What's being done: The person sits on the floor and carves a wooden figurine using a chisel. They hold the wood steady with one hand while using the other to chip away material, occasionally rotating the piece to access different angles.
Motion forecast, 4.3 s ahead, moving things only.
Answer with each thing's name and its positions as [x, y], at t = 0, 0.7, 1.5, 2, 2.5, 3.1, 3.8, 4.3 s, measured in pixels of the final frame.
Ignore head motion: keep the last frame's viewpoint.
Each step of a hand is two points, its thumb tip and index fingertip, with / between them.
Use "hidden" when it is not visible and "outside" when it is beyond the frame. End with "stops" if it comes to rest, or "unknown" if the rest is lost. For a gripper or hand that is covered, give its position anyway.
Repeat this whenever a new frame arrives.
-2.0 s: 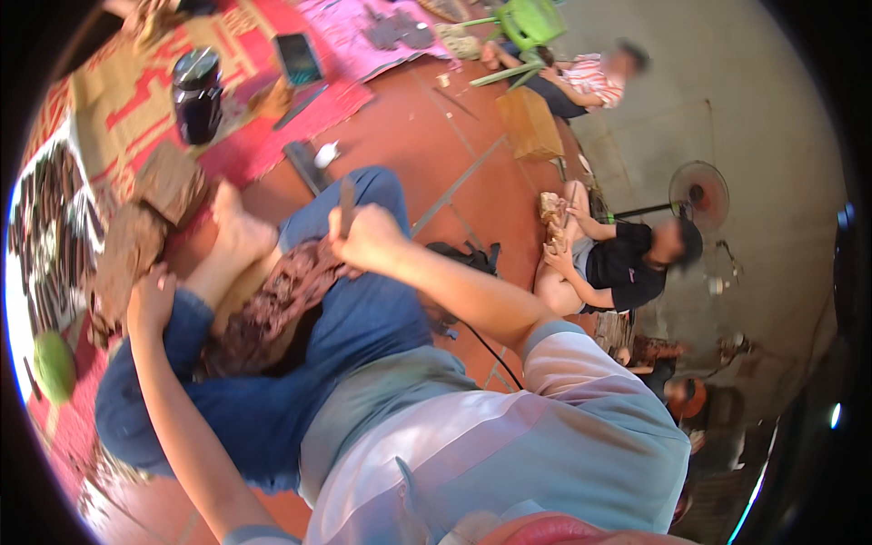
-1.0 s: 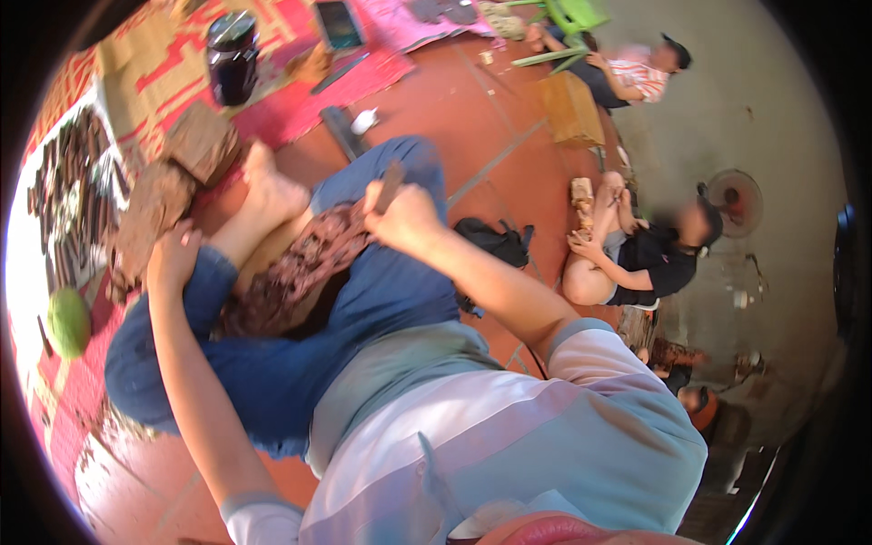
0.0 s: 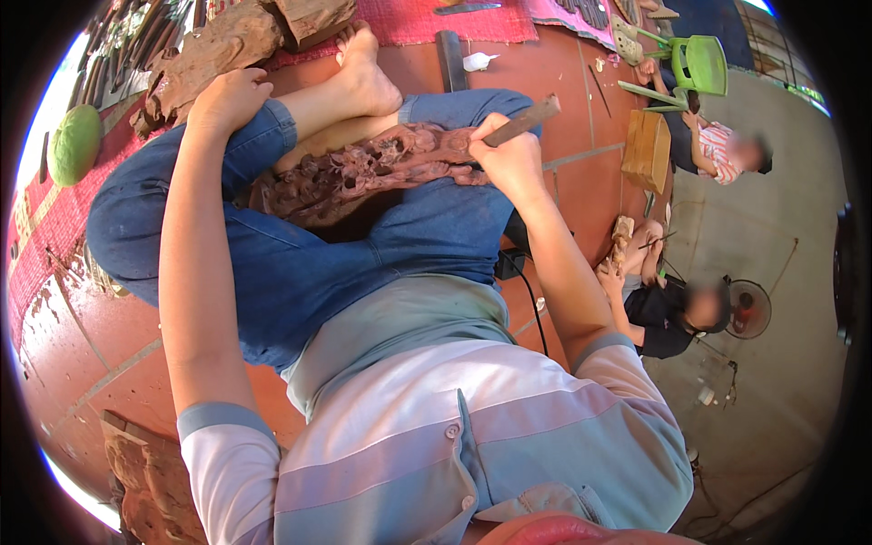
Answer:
flat metal chisel: [518, 124] [520, 141] [497, 153] [477, 138] [499, 145] [509, 151] [540, 152] [515, 158]

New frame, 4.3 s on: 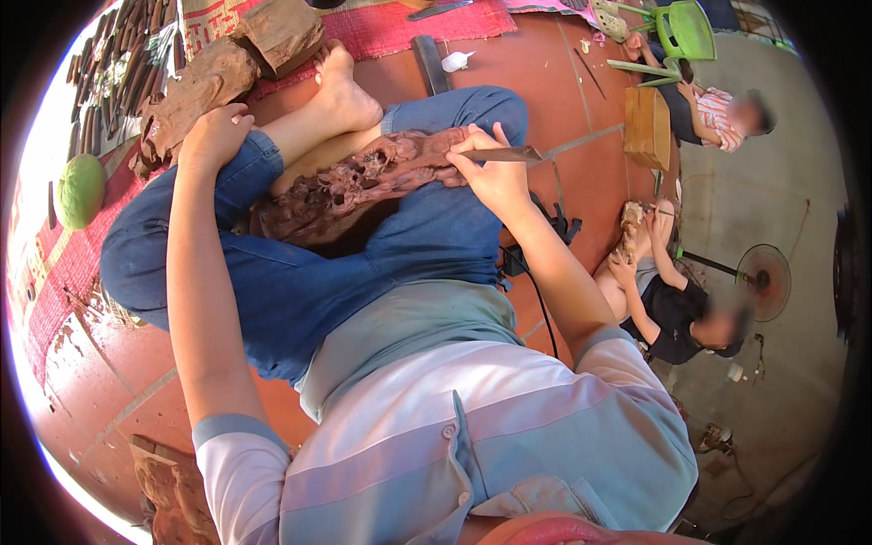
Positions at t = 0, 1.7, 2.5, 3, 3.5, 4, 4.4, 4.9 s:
flat metal chisel: [499, 154] [509, 121] [493, 139] [503, 129] [514, 119] [510, 125] [504, 127] [515, 122]
right hand: [455, 150]/[463, 150] [461, 139]/[466, 139] [454, 145]/[460, 145] [459, 141]/[464, 141] [463, 138]/[467, 138] [462, 140]/[467, 140] [463, 138]/[468, 140] [469, 136]/[473, 135]

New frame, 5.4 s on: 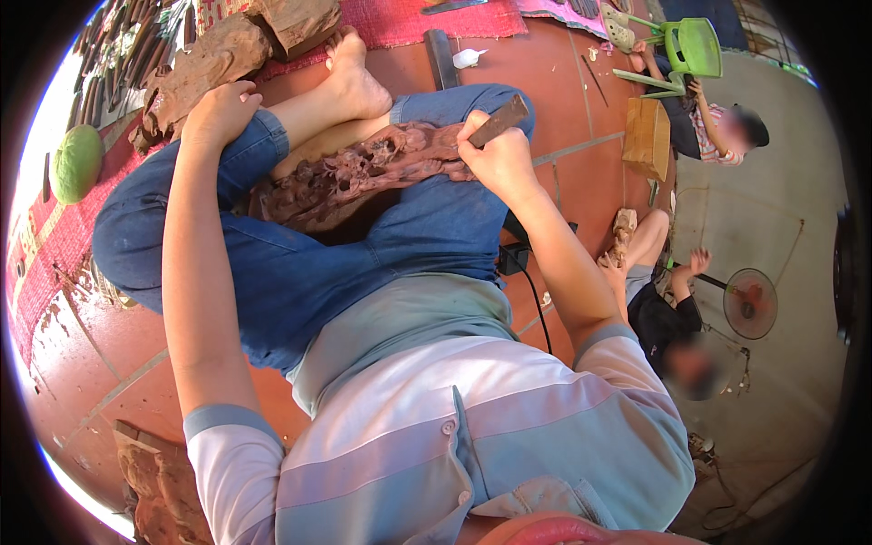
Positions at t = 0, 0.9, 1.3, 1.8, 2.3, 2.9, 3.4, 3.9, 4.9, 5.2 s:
flat metal chisel: [496, 124] [527, 122] [506, 138] [523, 113] [472, 142] [483, 123] [516, 119] [508, 124] [534, 122] [541, 109]
right hand: [465, 134]/[472, 133] [472, 139]/[474, 136] [470, 145]/[473, 142] [475, 134]/[476, 131] [459, 151]/[460, 145] [465, 149]/[464, 143] [472, 140]/[470, 135] [476, 137]/[475, 132] [478, 140]/[478, 135] [488, 125]/[490, 123]

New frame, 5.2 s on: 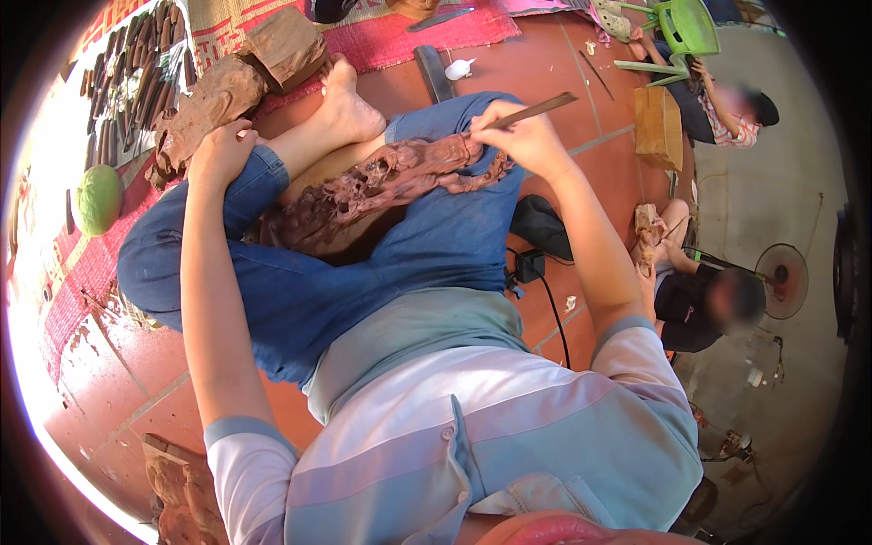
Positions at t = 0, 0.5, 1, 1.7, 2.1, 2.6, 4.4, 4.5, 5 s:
flat metal chisel: [527, 112] [493, 105] [488, 99] [464, 111] [472, 129] [471, 120] [538, 144] [513, 158] [498, 134]
left hand: [251, 134]/[246, 124] [250, 134]/[245, 124] [248, 134]/[244, 124] [246, 135]/[242, 124] [244, 136]/[239, 127] [241, 143]/[236, 144] [345, 216]/[339, 159] stops
right hand: [477, 135]/[478, 133] [463, 144]/[463, 141] [461, 141]/[462, 137] [453, 148]/[454, 140] [458, 152]/[460, 144] [449, 150]/[448, 142] [487, 143]/[490, 138] [464, 158]/[467, 150] [462, 151]/[464, 146]

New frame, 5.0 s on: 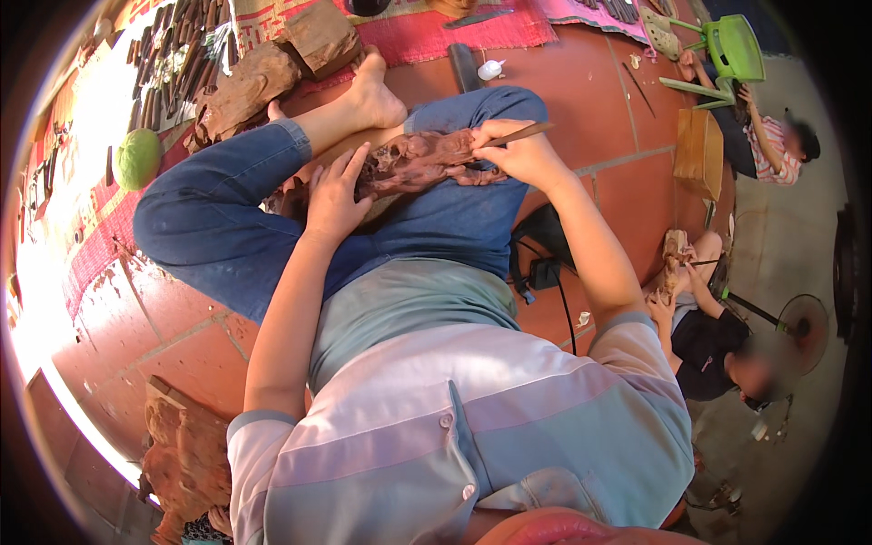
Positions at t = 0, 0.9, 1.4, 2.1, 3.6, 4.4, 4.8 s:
flat metal chisel: [515, 135] [506, 164] [528, 148] [517, 132] [487, 83] [497, 121] [520, 92]
right hand: [478, 149]/[480, 144] [468, 158]/[468, 152] [482, 152]/[485, 148] [481, 148]/[485, 144] [470, 133]/[472, 130] [473, 144]/[476, 140] [480, 121]/[484, 121]

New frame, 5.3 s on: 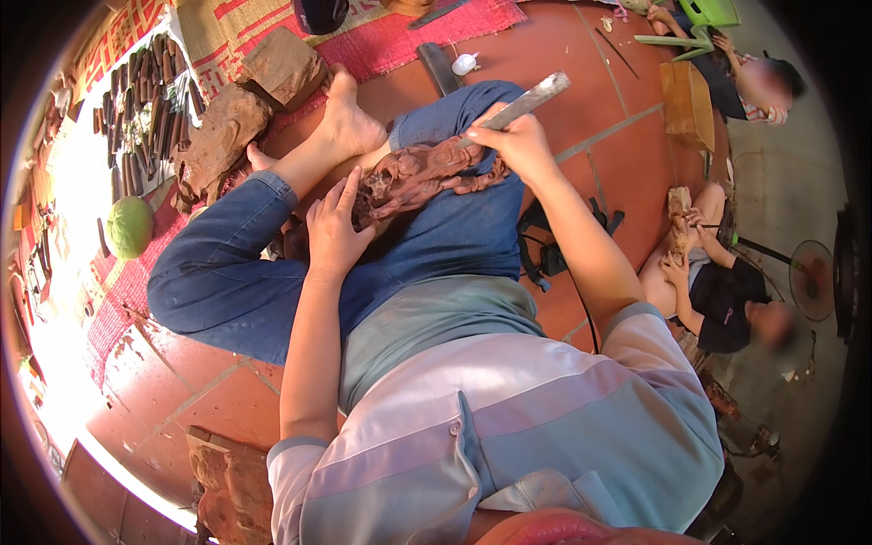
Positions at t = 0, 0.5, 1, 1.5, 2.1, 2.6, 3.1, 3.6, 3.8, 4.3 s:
flat metal chisel: [520, 106] [522, 101] [502, 98] [508, 106] [428, 98] [375, 140] [544, 114] outside outside outside
left hand: [371, 223]/[358, 168] [374, 225]/[358, 168] [369, 225]/[355, 168] [370, 228]/[356, 168] [347, 187]/[339, 159] [367, 195]/[359, 178] [367, 223]/[353, 172] [363, 226]/[353, 177] stops
right hand: [468, 135]/[473, 132] [481, 126]/[483, 119] [464, 124]/[466, 119] [463, 140]/[463, 136] [409, 150]/[411, 150] [380, 194]/[379, 195] [516, 101]/[502, 102] outside outside outside

